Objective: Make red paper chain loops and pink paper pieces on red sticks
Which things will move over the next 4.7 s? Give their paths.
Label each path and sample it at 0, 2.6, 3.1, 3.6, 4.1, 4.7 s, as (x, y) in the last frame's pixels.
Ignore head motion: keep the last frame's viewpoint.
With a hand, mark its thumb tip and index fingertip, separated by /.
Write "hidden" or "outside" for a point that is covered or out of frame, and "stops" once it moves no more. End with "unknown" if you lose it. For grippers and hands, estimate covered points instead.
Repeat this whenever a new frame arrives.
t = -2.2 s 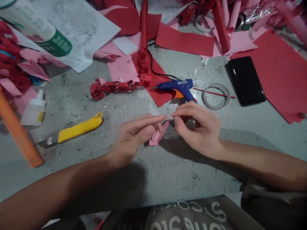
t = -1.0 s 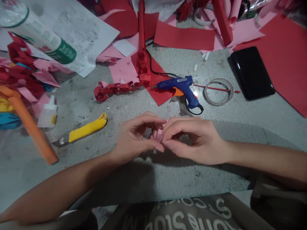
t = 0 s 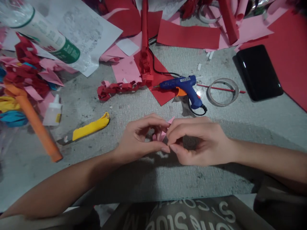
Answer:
red paper chain on a red stick: (145, 75) hidden hidden (199, 181) (194, 161) (181, 162)
left hand: (172, 154)/(171, 127) (165, 145)/(169, 142) unknown

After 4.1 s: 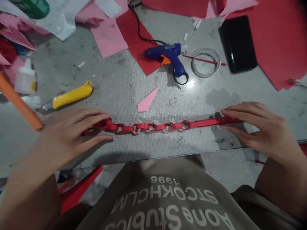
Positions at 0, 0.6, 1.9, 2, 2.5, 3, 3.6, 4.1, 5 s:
red paper chain on a red stick: (175, 127) (162, 129) (152, 129) stops
left hand: (112, 141)/(113, 116) (139, 139)/(144, 135) (127, 126)/(128, 132) (137, 131)/(127, 138) (145, 131)/(145, 133) (144, 131)/(144, 130) (142, 127)/(142, 133) (144, 130)/(146, 132) (141, 130)/(147, 133)
right hand: (223, 125)/(220, 114) (174, 141)/(167, 136) (155, 134)/(155, 135) (155, 134)/(155, 134) (155, 134)/(156, 135) (154, 134)/(157, 135) (155, 133)/(156, 138) (155, 133)/(155, 135) (157, 130)/(157, 134)

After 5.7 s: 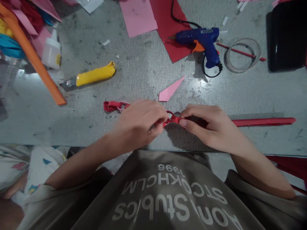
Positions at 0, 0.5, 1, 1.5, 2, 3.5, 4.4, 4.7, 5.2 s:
red paper chain on a red stick: (177, 119) (178, 117) (181, 114) (181, 116) (182, 118) (187, 120) stops
left hand: (160, 116)/(164, 123) (151, 118)/(156, 118) (145, 112)/(146, 120) (174, 126)/(170, 116) (176, 119)/(180, 120) (182, 118)/(182, 119) (177, 117)/(178, 115) (181, 119)/(179, 117) (178, 116)/(180, 117)
right hand: (181, 122)/(181, 127) (182, 120)/(183, 125) (186, 116)/(187, 122) (186, 119)/(184, 123) (185, 121)/(184, 125) (190, 113)/(194, 125) (188, 114)/(191, 125) (186, 116)/(190, 127) (182, 124)/(181, 123)

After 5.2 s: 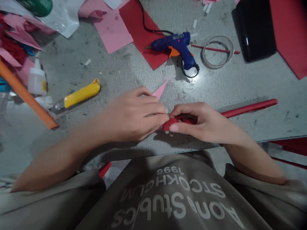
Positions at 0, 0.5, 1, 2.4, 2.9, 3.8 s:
red paper chain on a red stick: (173, 123) (172, 123) (176, 123) (176, 116) (186, 113) (195, 103)
left hand: (164, 122)/(166, 122) (162, 111)/(163, 116) (166, 123)/(169, 125) (135, 70)/(133, 79) (167, 117)/(170, 122) (184, 124)/(187, 120)
right hand: (168, 129)/(169, 127) (169, 131)/(167, 129) (169, 137)/(170, 126) (177, 120)/(177, 118) (184, 118)/(188, 112) (193, 101)/(196, 99)

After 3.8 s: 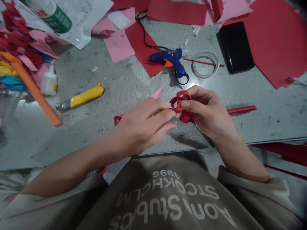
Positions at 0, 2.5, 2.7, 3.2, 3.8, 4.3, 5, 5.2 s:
red paper chain on a red stick: (181, 104) (184, 101) (186, 100) (189, 97) (187, 97) stops
left hand: (173, 122)/(175, 118) (148, 186)/(150, 169) (132, 177)/(137, 172) (178, 105)/(178, 103) (176, 103)/(173, 104) (176, 105)/(176, 104) (173, 102)/(175, 104) (173, 100)/(177, 100)
right hand: (180, 103)/(183, 101) (183, 95)/(188, 97) (185, 96)/(190, 96) (187, 96)/(189, 96) (186, 95)/(187, 97) (184, 96)/(186, 97) (186, 94)/(188, 96) (187, 94)/(188, 95)

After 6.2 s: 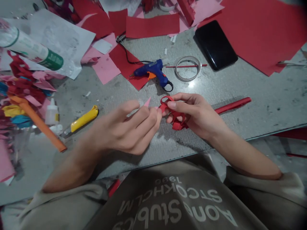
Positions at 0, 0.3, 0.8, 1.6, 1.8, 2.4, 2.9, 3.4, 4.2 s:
red paper chain on a red stick: (167, 107) (164, 109) (163, 112) (178, 106) (176, 107) (174, 103) (171, 110) (155, 125) (167, 119)
left hand: (152, 122)/(157, 122) (153, 122)/(151, 123) (144, 110)/(146, 109) (125, 120)/(128, 114) (139, 125)/(140, 118) (156, 137)/(161, 125) (148, 138)/(154, 129) (152, 142)/(155, 131) (148, 142)/(153, 131)
right hand: (167, 104)/(167, 104) (165, 106)/(162, 107) (164, 107)/(162, 110) (193, 91)/(182, 98) (193, 92)/(185, 101) (183, 92)/(182, 91) (182, 106)/(179, 99) (157, 135)/(157, 136) (200, 126)/(193, 112)

